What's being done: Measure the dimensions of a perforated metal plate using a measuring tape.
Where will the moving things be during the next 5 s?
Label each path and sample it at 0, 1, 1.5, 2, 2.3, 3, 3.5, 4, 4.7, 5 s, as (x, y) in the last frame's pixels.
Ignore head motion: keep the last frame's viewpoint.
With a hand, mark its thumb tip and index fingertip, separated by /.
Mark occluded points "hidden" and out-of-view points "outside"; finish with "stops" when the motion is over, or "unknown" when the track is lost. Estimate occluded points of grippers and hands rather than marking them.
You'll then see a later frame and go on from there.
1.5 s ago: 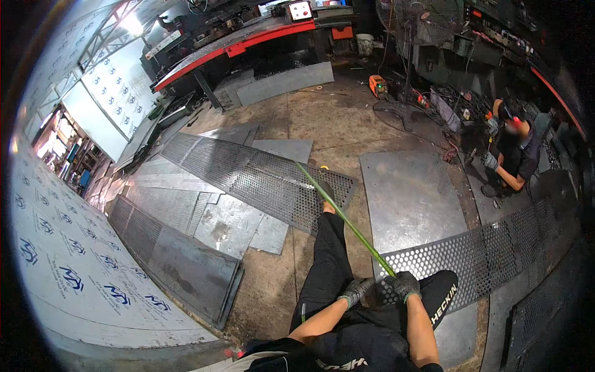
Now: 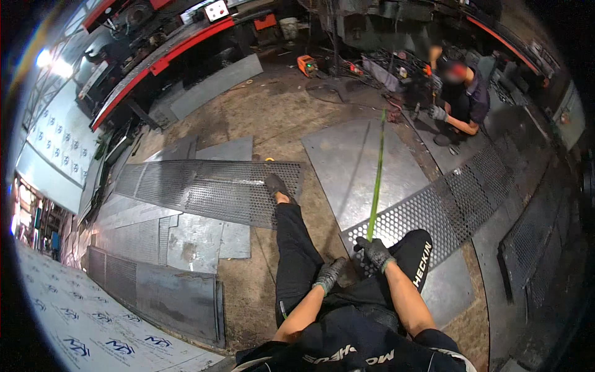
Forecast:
green measuring tape: (377, 181) (360, 195) (326, 213) (299, 236) (305, 228) (313, 217) (309, 218) (292, 224) (312, 178) (324, 194)
left hand: (343, 258)/(345, 265) (342, 260)/(339, 261) (341, 258)/(342, 263) (340, 261)/(338, 261) (338, 258)/(337, 261) (334, 259)/(334, 259) (335, 259)/(336, 262) stops
right hand: (360, 239)/(360, 249) (367, 235)/(364, 231) (351, 254)/(346, 255) (349, 262)/(347, 260) (349, 260)/(355, 259) (355, 241)/(361, 237) (356, 258)/(358, 258) (350, 261)/(345, 258) (352, 243)/(347, 250) (359, 251)/(357, 249)

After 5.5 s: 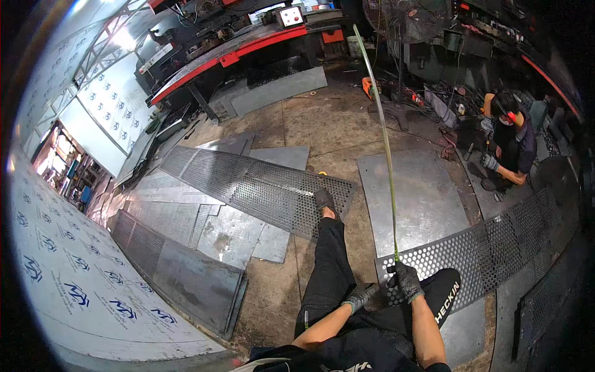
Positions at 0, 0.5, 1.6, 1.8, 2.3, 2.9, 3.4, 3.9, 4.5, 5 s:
green measuring tape: (389, 158) (388, 175) (384, 162) (379, 191) (386, 165) (374, 233) (379, 181) (378, 229) (366, 245) (340, 199)
right hand: (398, 261)/(390, 272) (401, 261)/(393, 269) (398, 262)/(392, 271) (396, 267)/(393, 278) (402, 261)/(396, 269) (394, 272)/(394, 281) (393, 268)/(392, 276) (392, 273)/(393, 278) (394, 278)/(396, 285) (389, 273)/(390, 270)

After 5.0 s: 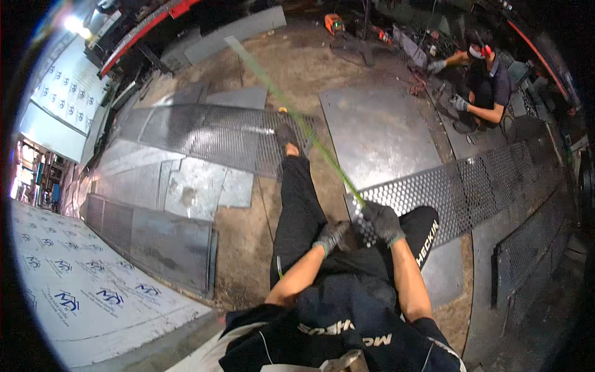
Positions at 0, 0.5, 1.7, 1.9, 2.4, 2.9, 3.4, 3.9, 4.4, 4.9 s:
green measuring tape: (307, 130) (276, 201) (288, 201) (288, 205) (309, 183) (308, 175) (336, 165) (310, 145) (299, 147) (306, 152)
left hand: (347, 223)/(345, 224) (346, 222)/(342, 218) (351, 225)/(349, 222) (352, 225)/(350, 223) (361, 224)/(357, 223) (357, 226)/(355, 226) (351, 221)/(349, 222) (357, 224)/(352, 224) (354, 224)/(351, 224) (349, 224)/(347, 225)
right hand: (366, 209)/(366, 207) (355, 218)/(355, 218) (359, 226)/(361, 227) (360, 228)/(364, 225) (371, 230)/(372, 225) (367, 214)/(375, 221) (372, 207)/(375, 218) (375, 208)/(377, 221) (368, 209)/(371, 221) (364, 206)/(373, 217)

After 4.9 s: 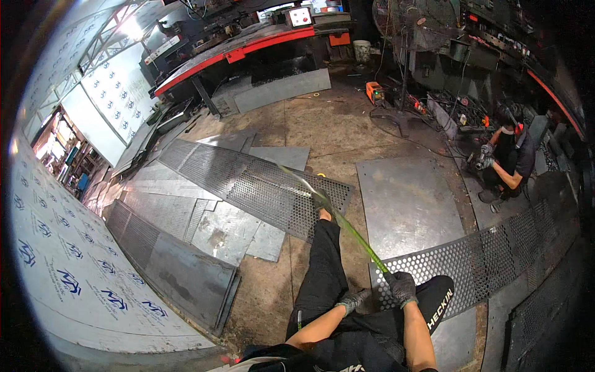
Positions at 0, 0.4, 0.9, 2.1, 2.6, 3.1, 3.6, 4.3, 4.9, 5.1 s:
green measuring tape: (341, 219) (334, 162) (377, 222) (349, 161) (348, 189) (336, 195) (342, 205) (338, 244) (346, 231) (353, 233)
right hand: (386, 274)/(393, 285) (383, 274)/(389, 279) (394, 282)/(403, 284) (391, 276)/(397, 275) (388, 281)/(392, 282) (388, 283)/(394, 284) (383, 285)/(390, 287) stops

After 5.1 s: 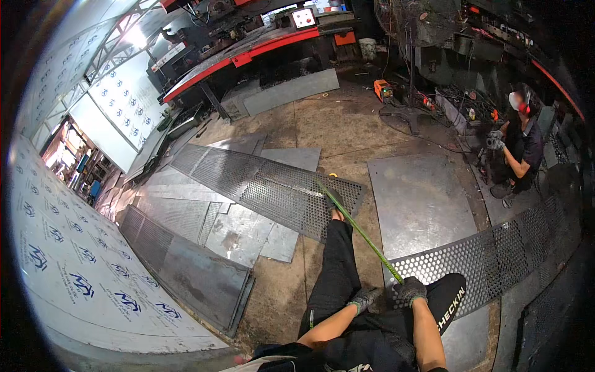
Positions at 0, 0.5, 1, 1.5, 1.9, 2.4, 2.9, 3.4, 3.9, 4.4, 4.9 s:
green measuring tape: (360, 232) (368, 219) (370, 215) (369, 225) (353, 215) (358, 224) (361, 223) (370, 236) (358, 208) (382, 225) (373, 236)

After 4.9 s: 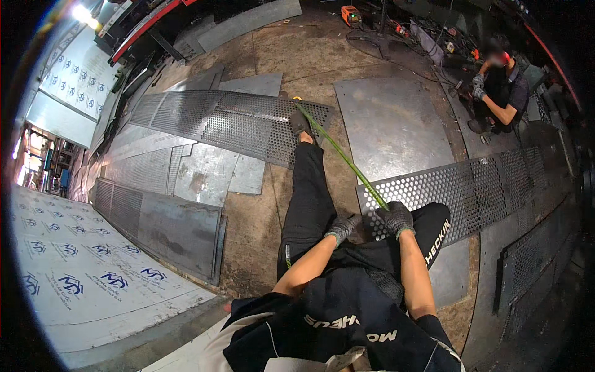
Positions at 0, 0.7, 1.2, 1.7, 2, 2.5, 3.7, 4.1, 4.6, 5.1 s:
green measuring tape: (346, 158) (316, 175) (316, 177) (317, 180) (325, 180) (331, 182) (323, 178) (323, 176) (328, 176) (320, 179)
left hand: (362, 215)/(357, 216) (348, 198)/(353, 204) (360, 204)/(358, 208) (354, 205)/(354, 208) (357, 206)/(358, 209) (360, 209)/(358, 213) (364, 210)/(362, 214) (372, 214)/(370, 220) (368, 209)/(362, 214) (351, 203)/(354, 206)
right hand: (381, 209)/(387, 215) (373, 215)/(377, 215) (373, 221)/(379, 223) (373, 219)/(375, 224) (372, 226)/(378, 228) (372, 231)/(375, 228) (372, 225)/(376, 228) (370, 221)/(375, 225) (368, 218)/(370, 222) (364, 222)/(367, 223)

